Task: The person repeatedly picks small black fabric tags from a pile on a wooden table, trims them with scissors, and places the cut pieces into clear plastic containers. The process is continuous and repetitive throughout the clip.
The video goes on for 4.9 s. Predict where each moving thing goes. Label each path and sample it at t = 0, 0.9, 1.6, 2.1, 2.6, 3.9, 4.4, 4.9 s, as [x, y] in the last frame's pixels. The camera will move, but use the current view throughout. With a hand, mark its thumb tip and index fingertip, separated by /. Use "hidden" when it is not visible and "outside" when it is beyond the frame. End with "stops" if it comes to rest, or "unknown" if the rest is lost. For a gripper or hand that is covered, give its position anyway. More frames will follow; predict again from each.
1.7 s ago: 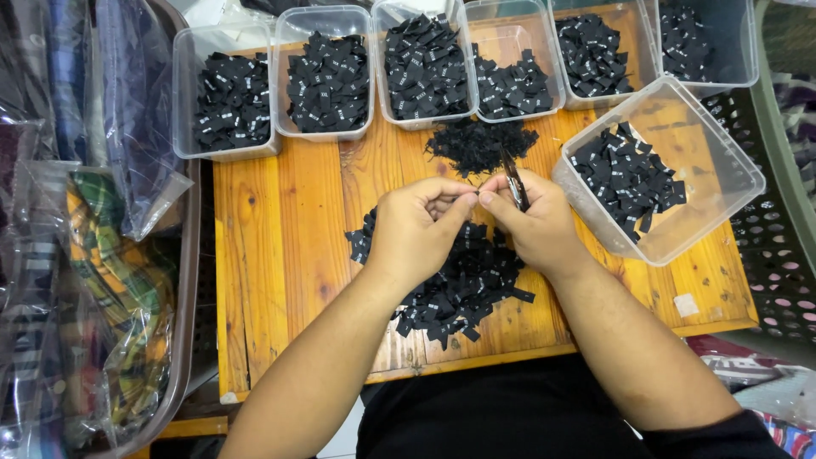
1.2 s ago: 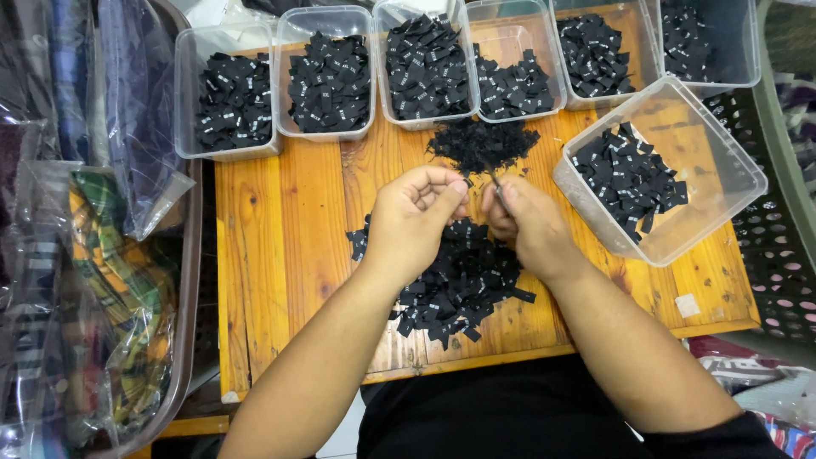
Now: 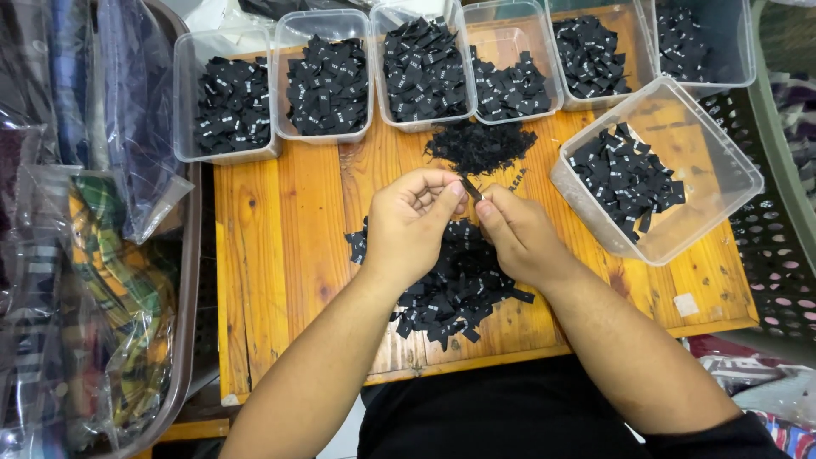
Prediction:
black thread snips: [473, 191] [471, 187] [519, 190] [541, 187] [622, 165] [498, 205] [511, 183] [512, 184]
small black fabric tag: [463, 184] [459, 178] [473, 188] [491, 189] [583, 151] hidden hidden hidden
small black fabric tag: hidden hidden hidden hidden hidden [463, 221] [471, 191] [467, 188]
left hand: [454, 186]/[461, 182] [455, 180]/[460, 178] [466, 194]/[474, 176] [465, 193]/[470, 174] [462, 216]/[471, 198] [456, 224]/[467, 204] [458, 194]/[461, 178] [453, 189]/[451, 169]
right hand: [483, 201]/[478, 226] [480, 193]/[479, 217] [490, 191]/[488, 183] [504, 186]/[504, 182] [597, 157]/[597, 165] [472, 219]/[473, 198] [484, 183]/[486, 182] [481, 190]/[481, 180]

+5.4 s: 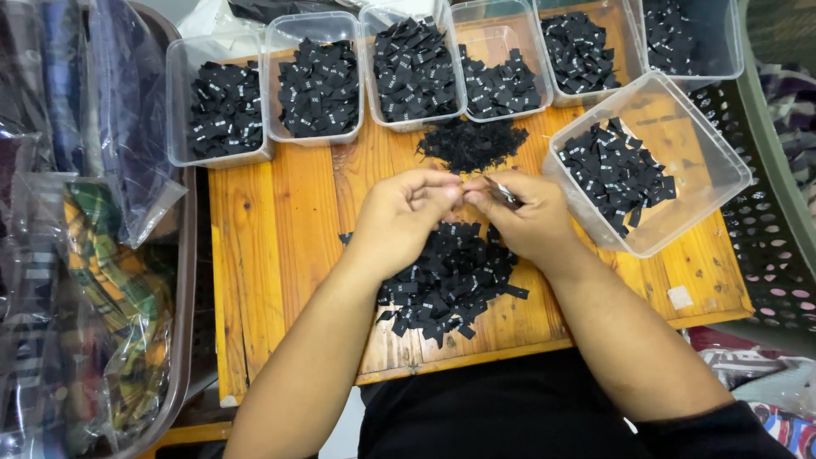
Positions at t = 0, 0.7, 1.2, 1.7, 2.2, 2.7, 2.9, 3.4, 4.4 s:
black thread snips: [502, 193] [512, 187] [500, 188] [467, 189] [468, 190] [468, 189] [466, 188] [472, 181] [494, 173]
small black fabric tag: [463, 191] [468, 191] [457, 182] [455, 184] [456, 184] [456, 183] [455, 182] [454, 177] [453, 188]
left hand: [457, 191]/[462, 177] [465, 195]/[466, 175] [450, 188]/[455, 177] [452, 186]/[457, 179] [455, 189]/[458, 180] [451, 185]/[457, 178] [451, 186]/[456, 179] [448, 182]/[452, 175] [448, 186]/[444, 177]
right hand: [464, 191]/[465, 181] [477, 195]/[479, 186] [487, 187]/[469, 193] [482, 196]/[480, 219] [483, 196]/[481, 220] [477, 195]/[478, 217] [475, 194]/[478, 215] [480, 180]/[476, 205] [500, 173]/[491, 194]

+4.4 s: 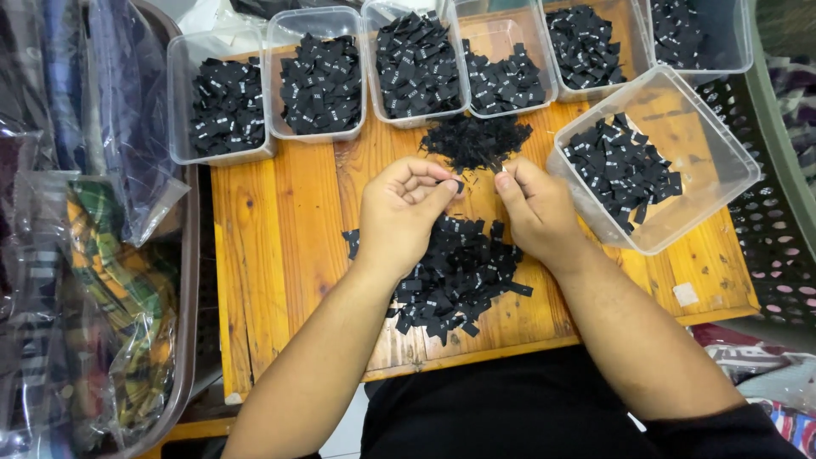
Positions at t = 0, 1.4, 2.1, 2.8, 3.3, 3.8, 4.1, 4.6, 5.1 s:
black thread snips: [498, 170] [524, 186] [575, 190] [521, 190] [512, 189] [475, 183] stops
small black fabric tag: [456, 185] [481, 189] hidden hidden hidden hidden hidden hidden hidden
small black fabric tag: hidden hidden hidden [479, 200] [472, 185] [462, 176] stops
left hand: [451, 183]/[447, 174] [471, 193]/[468, 173] [456, 238]/[458, 227] [466, 207]/[472, 202] [466, 188]/[470, 178] [461, 182]/[459, 175] stops
right hand: [504, 169]/[495, 190] [488, 193]/[488, 183] [554, 178]/[571, 145] [492, 200]/[490, 189] [486, 182]/[479, 174] [488, 195]/[480, 216] [486, 197]/[483, 219] stops

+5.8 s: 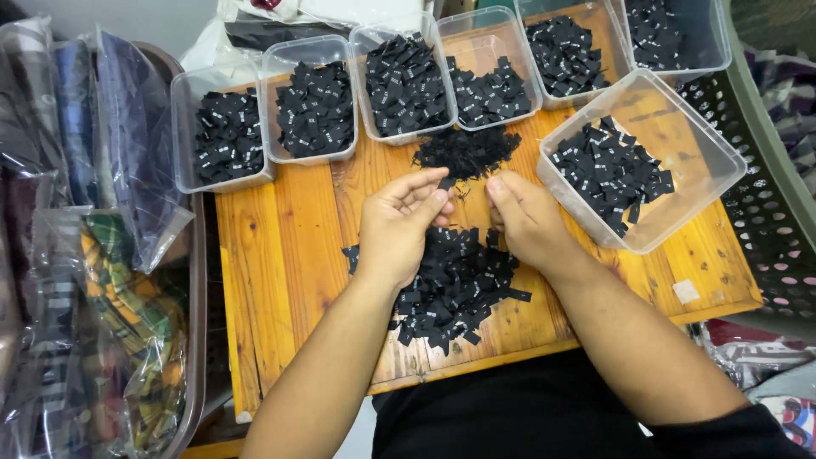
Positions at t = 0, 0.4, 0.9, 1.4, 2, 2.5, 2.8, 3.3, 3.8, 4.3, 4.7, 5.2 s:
black thread snips: [490, 179] [490, 181] [479, 189] [461, 194] [461, 198] [460, 195] [459, 195] [458, 193] [501, 194] [465, 193] stops
small black fabric tag: [446, 184] [452, 193] [448, 188] [449, 188] [451, 191] [450, 189] [449, 189] [449, 188] [461, 196] [447, 189] stops
left hand: [444, 192]/[444, 171] [445, 193]/[439, 185] [441, 192]/[447, 172] [444, 191]/[447, 183] [447, 193]/[451, 189] [446, 194]/[451, 191] [446, 193]/[450, 190] [443, 192]/[448, 189] [456, 198]/[460, 189] [438, 193]/[443, 185] stops
right hand: [495, 179]/[488, 212] [497, 178]/[490, 209] [487, 192]/[479, 221] [474, 197]/[470, 223] [472, 203]/[470, 227] [473, 202]/[471, 223] [471, 202]/[471, 223] [471, 196]/[469, 219] [487, 190]/[475, 190] [478, 197]/[468, 223] stops

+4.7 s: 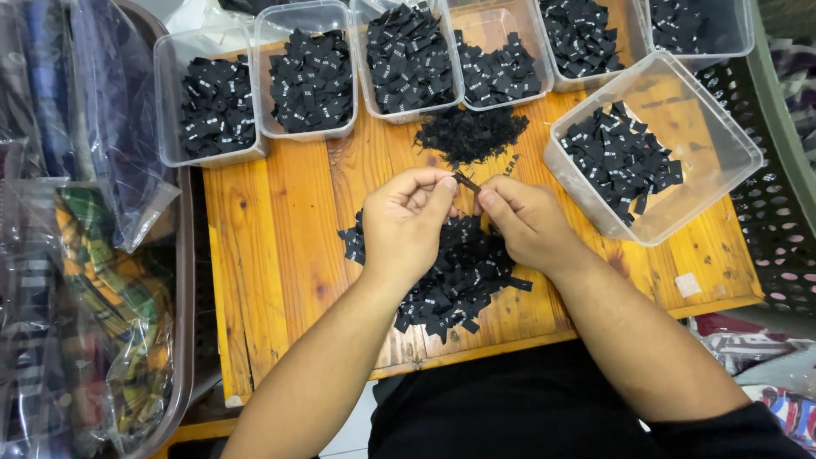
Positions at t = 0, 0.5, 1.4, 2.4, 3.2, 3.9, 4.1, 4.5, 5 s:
black thread snips: [469, 184] [468, 181] [469, 184] [519, 181] [689, 136] [517, 183] [512, 187] [513, 187] [513, 178]
small black fabric tag: [455, 176] [455, 175] [457, 176] [475, 197] hidden hidden hidden hidden hidden
small black fabric tag: hidden hidden hidden hidden hidden [452, 232] [466, 214] [472, 205] [464, 184]
left hand: [447, 180]/[452, 173] [445, 181]/[452, 173] [447, 182]/[453, 174] [472, 206]/[474, 176] [441, 220]/[448, 210] [451, 237]/[454, 229] [460, 229]/[462, 225] [466, 216]/[471, 210] [463, 198]/[467, 180]
right hand: [484, 186]/[472, 211] [483, 184]/[474, 210] [483, 185]/[474, 212] [486, 188]/[485, 186] [675, 128]/[672, 143] [488, 186]/[486, 167] [483, 193]/[472, 177] [481, 197]/[479, 190] [482, 176]/[477, 174]

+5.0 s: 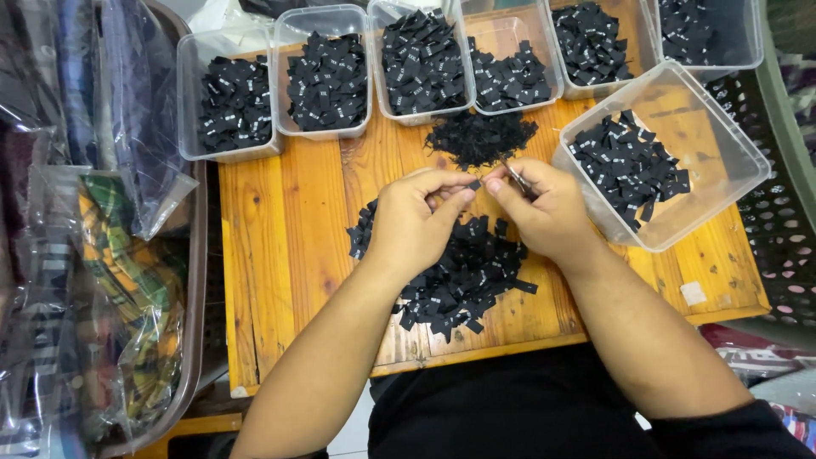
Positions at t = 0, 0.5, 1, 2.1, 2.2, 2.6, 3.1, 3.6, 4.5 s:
black thread snips: [520, 181] [482, 180] [477, 187] [476, 184] [475, 182] [484, 175] [493, 173] [481, 179] [476, 186]
small black fabric tag: [473, 185] [462, 172] [463, 178] [463, 176] [464, 176] [463, 174] [461, 175] [464, 183] [466, 185]
left hand: [471, 199]/[476, 181] [463, 182]/[464, 174] [463, 186]/[465, 182] [461, 184]/[463, 182] [460, 184]/[462, 182] [456, 181]/[459, 169] [457, 187]/[457, 160] [458, 184]/[461, 177] [459, 189]/[466, 182]
right hand: [490, 178]/[485, 176] [496, 187]/[488, 213] [492, 196]/[489, 217] [488, 188]/[487, 211] [488, 187]/[489, 210] [498, 182]/[494, 209] [503, 179]/[496, 208] [495, 185]/[490, 214] [490, 189]/[485, 214]

